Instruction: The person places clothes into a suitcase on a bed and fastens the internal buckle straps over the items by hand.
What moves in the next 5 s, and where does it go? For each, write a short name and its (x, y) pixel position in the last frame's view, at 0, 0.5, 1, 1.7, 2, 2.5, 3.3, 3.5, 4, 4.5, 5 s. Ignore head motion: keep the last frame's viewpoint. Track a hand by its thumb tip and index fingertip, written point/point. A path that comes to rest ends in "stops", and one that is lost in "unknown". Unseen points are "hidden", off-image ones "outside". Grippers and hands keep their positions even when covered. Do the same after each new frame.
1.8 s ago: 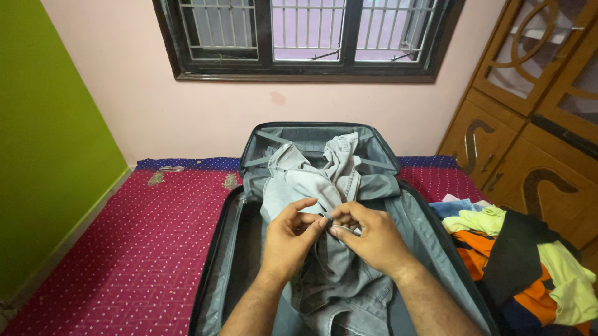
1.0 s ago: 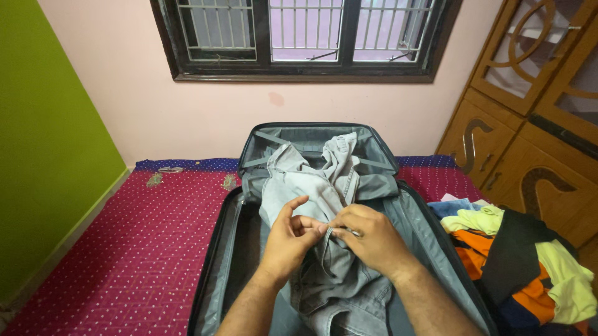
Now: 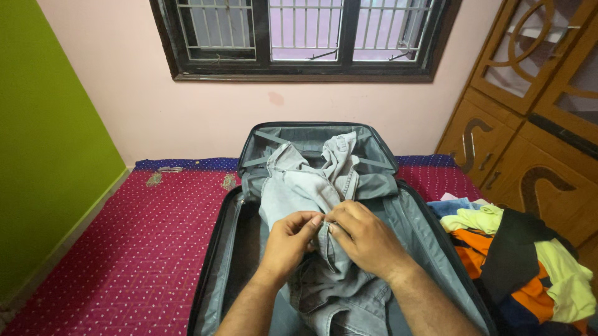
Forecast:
left hand: (320, 218)/(326, 219) (297, 211)/(295, 220) (279, 213)/(259, 190) (304, 211)/(279, 193) (302, 212)/(284, 202) (311, 223)/(323, 201) (327, 232)/(330, 221) (332, 233)/(329, 217) (327, 232)/(326, 209) (326, 231)/(327, 211) (327, 231)/(328, 215)
right hand: (331, 228)/(331, 219) (331, 232)/(327, 214) (340, 227)/(343, 221) (339, 229)/(339, 221) (336, 233)/(335, 217) (336, 249)/(330, 228) (335, 246)/(332, 238) (339, 229)/(336, 225) (338, 230)/(334, 214) (335, 235)/(330, 224) (334, 229)/(335, 225)

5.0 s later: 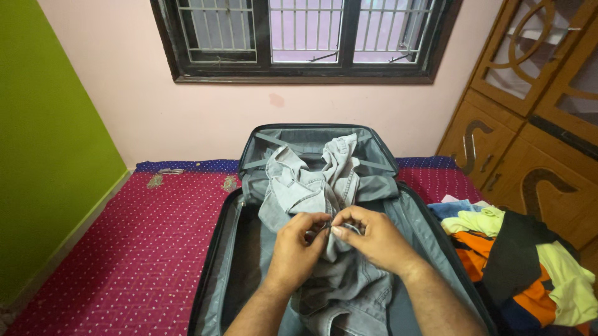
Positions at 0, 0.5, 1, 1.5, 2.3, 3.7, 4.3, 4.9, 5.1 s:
left hand: (326, 233)/(327, 217) (324, 231)/(327, 216) (329, 235)/(328, 216) (326, 229)/(326, 214) (324, 227)/(315, 204) (324, 230)/(318, 216) (329, 232)/(334, 227) (306, 215)/(307, 206) (324, 230)/(317, 213)
right hand: (334, 231)/(335, 227) (335, 235)/(338, 231) (335, 233)/(339, 228) (335, 229)/(337, 223) (331, 235)/(337, 225) (335, 237)/(331, 229) (339, 231)/(340, 226) (326, 243)/(345, 242) (329, 263)/(345, 270)

